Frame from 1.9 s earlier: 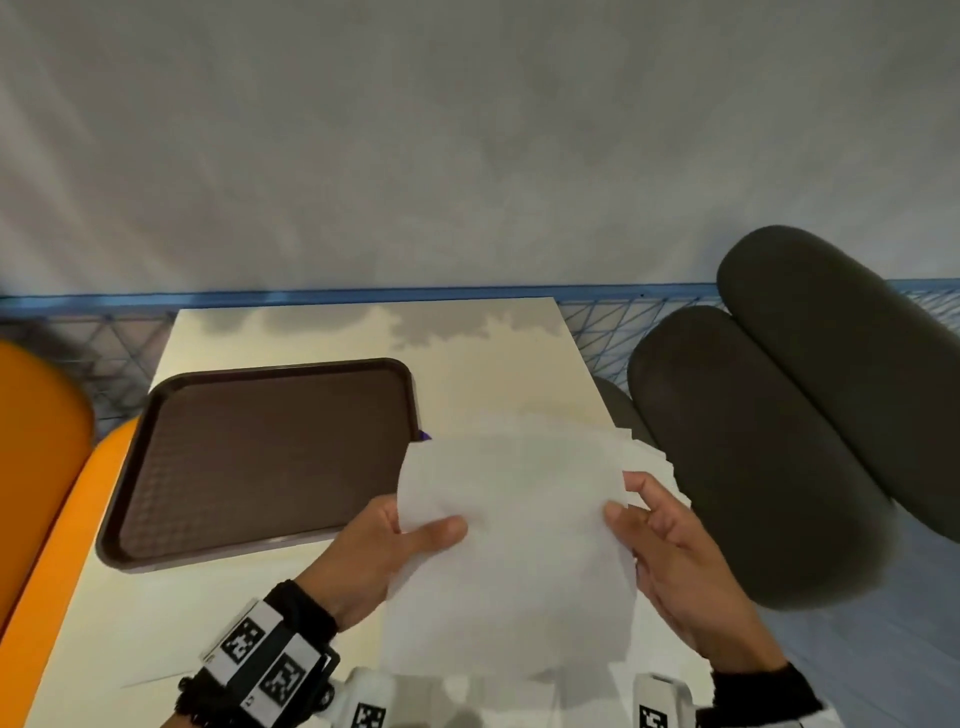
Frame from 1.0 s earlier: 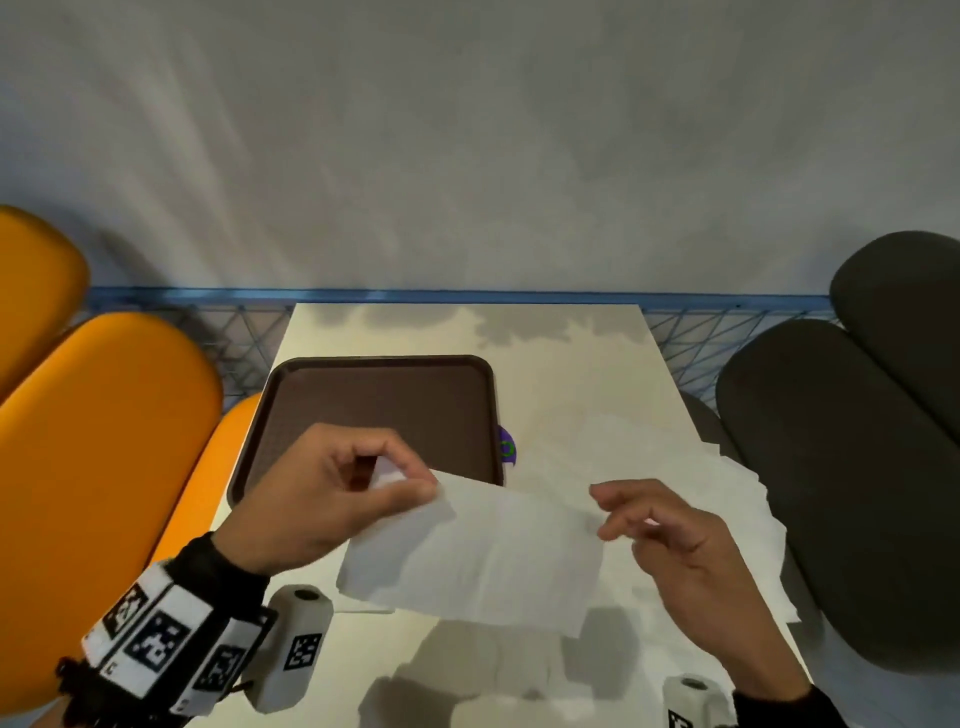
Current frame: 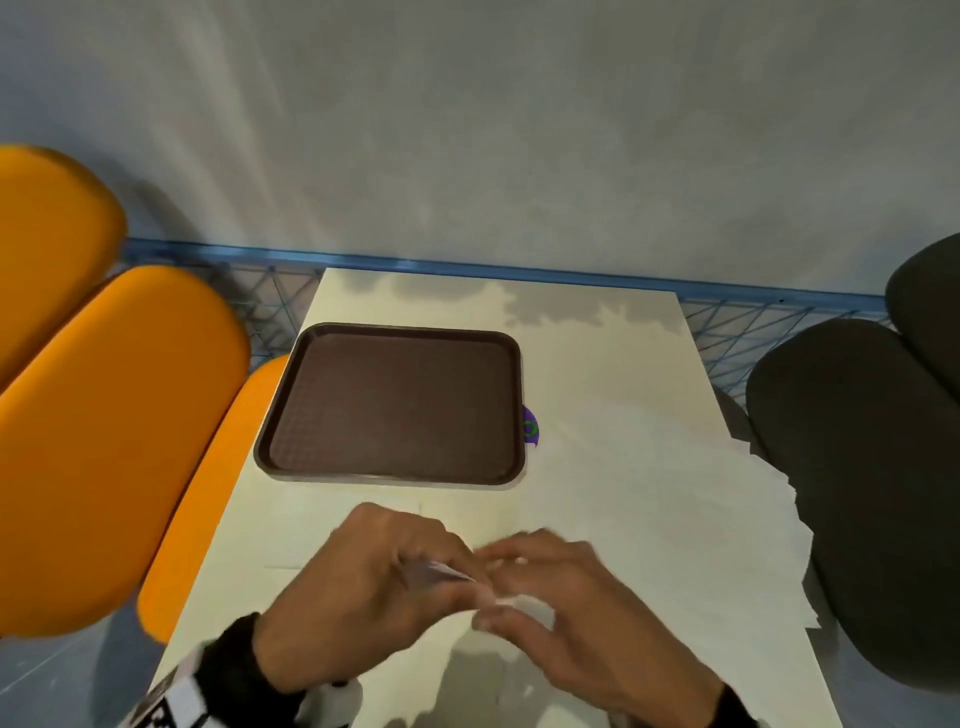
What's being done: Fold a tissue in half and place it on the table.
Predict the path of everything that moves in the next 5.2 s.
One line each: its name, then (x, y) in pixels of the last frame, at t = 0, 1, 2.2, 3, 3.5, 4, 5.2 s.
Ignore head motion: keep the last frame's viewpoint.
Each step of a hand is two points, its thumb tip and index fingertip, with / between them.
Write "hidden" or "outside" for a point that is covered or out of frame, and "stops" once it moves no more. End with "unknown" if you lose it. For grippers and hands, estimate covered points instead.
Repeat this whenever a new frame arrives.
white paper tissue: (477, 590) (327, 561) (354, 536) stops
white paper tissue: hidden hidden hidden hidden (635, 473) (669, 459) (522, 536)
left hand: (495, 592)/(499, 591) (288, 522)/(298, 525) (340, 537)/(340, 501) (582, 606)/(584, 559) (584, 602)/(587, 564) (601, 495)/(567, 467) (467, 423)/(458, 446)
right hand: (476, 621)/(471, 595) (355, 560)/(369, 573) (367, 543)/(368, 516) (651, 520)/(657, 539) (650, 462)/(663, 476) (707, 434)/(694, 411) (661, 551)/(636, 572)

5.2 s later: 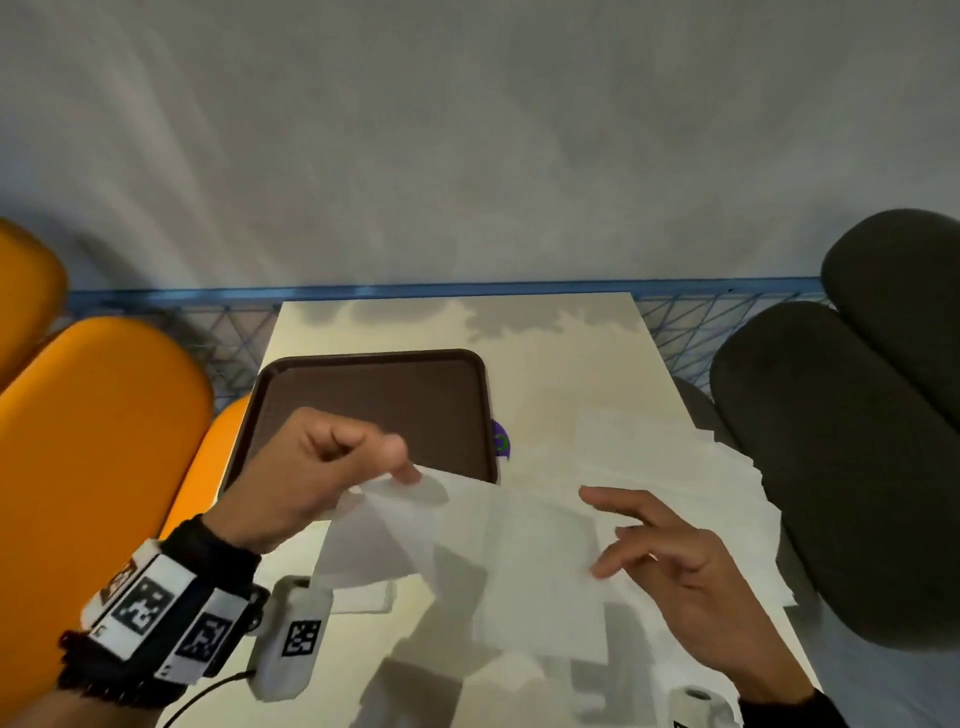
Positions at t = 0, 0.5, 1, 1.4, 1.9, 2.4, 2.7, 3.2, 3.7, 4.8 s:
white paper tissue: (473, 558) (433, 531) (426, 567) (305, 615) (278, 574) (293, 562) (296, 562) (320, 568) stops
left hand: (407, 451)/(407, 474) (473, 528)/(474, 485) (453, 568)/(452, 567) (339, 677)/(360, 533) (260, 568)/(259, 580) (262, 557)/(244, 566) (265, 565)/(242, 570) (331, 579)/(322, 556) (563, 626)/(548, 578) (540, 465)/(523, 483)
right hand: (626, 552)/(599, 577) (452, 509)/(469, 542) (477, 609)/(471, 543) (381, 615)/(424, 633) (364, 582)/(366, 595) (375, 559)/(381, 580) (382, 551)/(398, 560) (406, 570)/(409, 565) (629, 579)/(641, 581) (593, 523)/(597, 539)

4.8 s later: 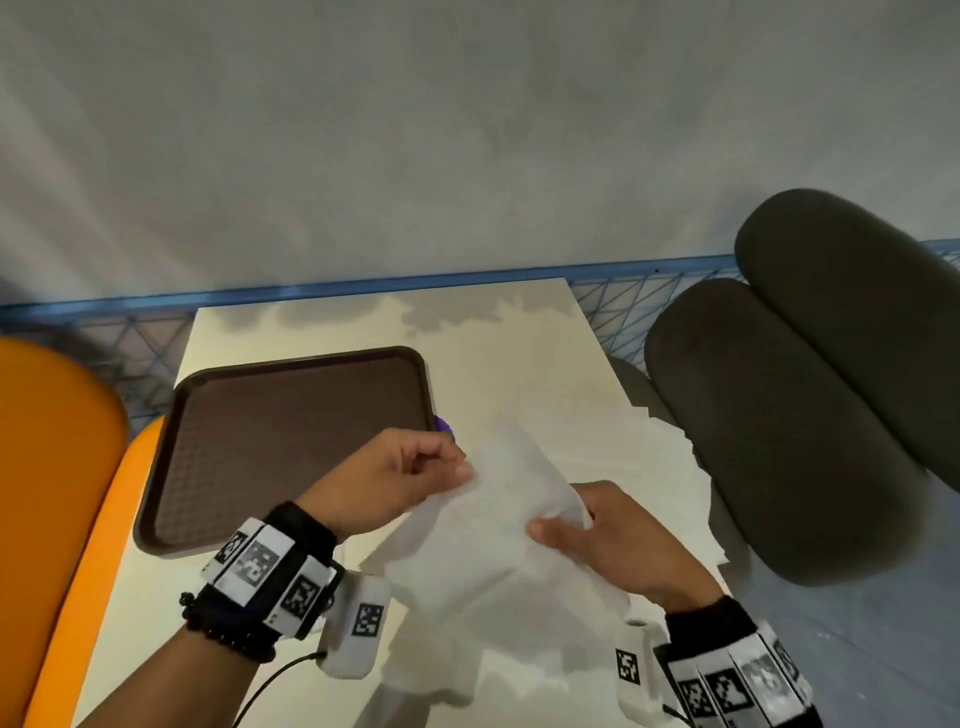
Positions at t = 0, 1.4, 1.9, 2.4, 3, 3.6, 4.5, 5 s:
white paper tissue: (495, 548) (452, 550) (419, 543) (403, 543) (327, 621) (244, 606) (261, 600) (261, 600)
left hand: (470, 466)/(459, 484) (383, 486)/(391, 434) (435, 536)/(440, 528) (380, 478)/(381, 482) (335, 630)/(346, 510) (182, 596)/(159, 629) (252, 598)/(243, 553) (354, 609)/(351, 574)
right hand: (530, 517)/(535, 532) (553, 531)/(539, 533) (424, 551)/(426, 538) (493, 554)/(498, 569) (368, 596)/(422, 622) (308, 592)/(324, 602) (274, 594)/(285, 557) (377, 584)/(384, 590)

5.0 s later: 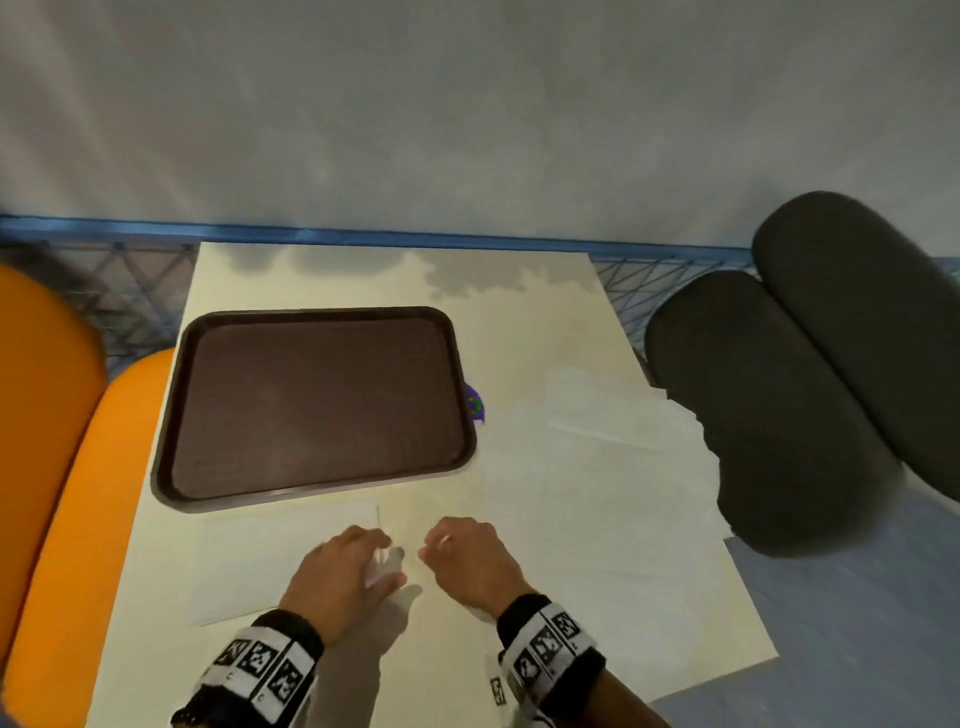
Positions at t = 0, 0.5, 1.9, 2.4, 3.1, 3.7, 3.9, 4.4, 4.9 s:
white paper tissue: hidden hidden (564, 545) (555, 481) (631, 544) (582, 501) (567, 502) (560, 536) (545, 562)
left hand: (408, 570)/(398, 536) (543, 604)/(523, 542) (550, 496)/(583, 459) (396, 387)/(504, 416) (525, 467)/(518, 415) (528, 488)/(547, 448) (494, 488)/(513, 454) (397, 489)/(449, 474) (524, 544)/(550, 515)
right hand: (426, 547)/(431, 552) (603, 551)/(631, 540) (612, 525)/(627, 490) (618, 456)/(597, 446) (668, 516)/(656, 512) (699, 568)/(624, 499) (636, 508)/(620, 489) (629, 535)/(672, 544) (594, 541)/(574, 499)

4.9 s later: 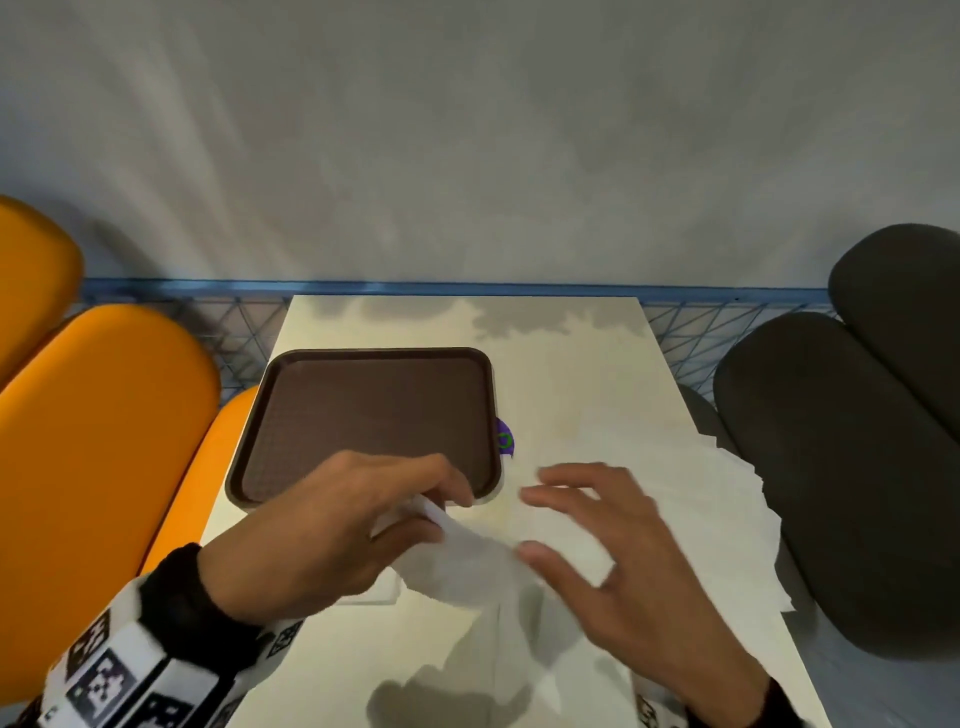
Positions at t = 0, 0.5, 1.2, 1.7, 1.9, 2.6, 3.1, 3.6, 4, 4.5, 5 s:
white paper tissue: (473, 558) (448, 541) (329, 636) (307, 574) (319, 559) (331, 565) stops
white paper tissue: hidden hidden hidden hidden hidden hidden hidden hidden (653, 597) (723, 598) (554, 514)
left hand: (450, 537)/(471, 512) (484, 499)/(476, 497) (322, 664)/(347, 525) (264, 553)/(256, 572) (262, 546)/(241, 565) (289, 549)/(269, 518) (435, 560)/(434, 551) (587, 669)/(568, 617) (575, 638)/(562, 596) (636, 586)/(627, 580) (478, 484)/(498, 474)
right hand: (525, 548)/(516, 509) (492, 535)/(492, 556) (373, 623)/(408, 642) (372, 574)/(375, 582) (376, 557)/(386, 575) (382, 553)/(388, 541) (529, 570)/(532, 572) (670, 621)/(696, 618) (732, 592)/(739, 598) (792, 540)/(797, 535) (641, 535)/(633, 509)

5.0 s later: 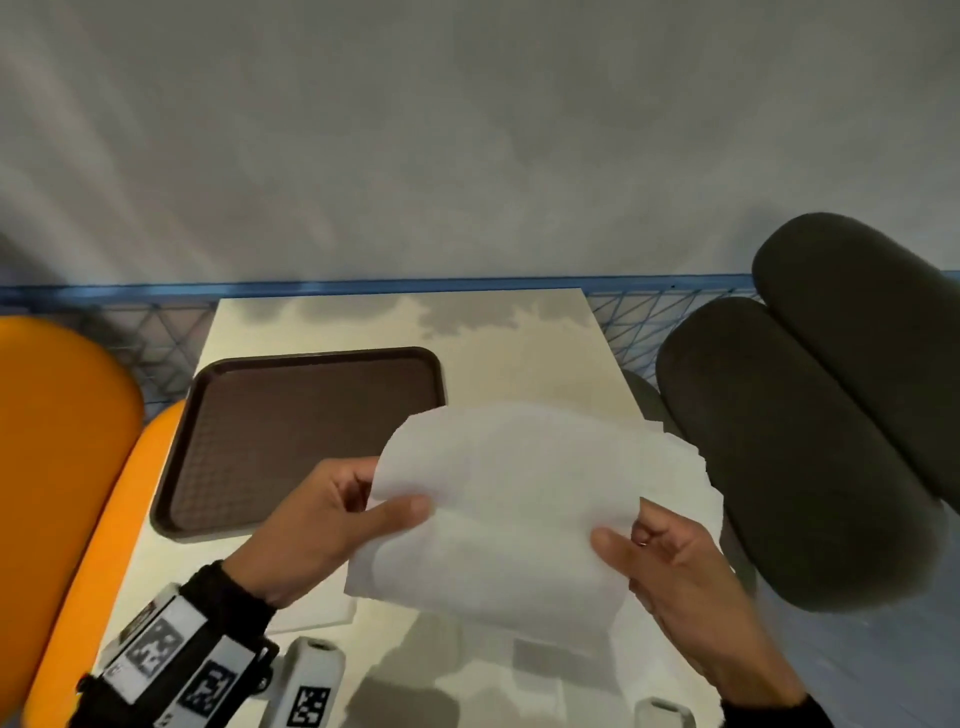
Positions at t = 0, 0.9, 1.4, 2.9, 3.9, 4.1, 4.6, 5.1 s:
white paper tissue: (502, 522) (391, 580) (372, 584) (267, 584) stops
left hand: (422, 499)/(443, 485) (351, 510)/(351, 506) (416, 589)/(422, 534) (204, 573)/(174, 605) (300, 590)/(301, 546) (419, 610)/(429, 593) (494, 645)/(497, 599) (489, 647)/(498, 602)
right hand: (589, 534)/(581, 507) (599, 524)/(555, 536) (396, 544)/(388, 556) (324, 571)/(340, 594) (321, 591)/(319, 547) (459, 589)/(462, 589) (607, 558)/(628, 562) (605, 546)/(628, 547)

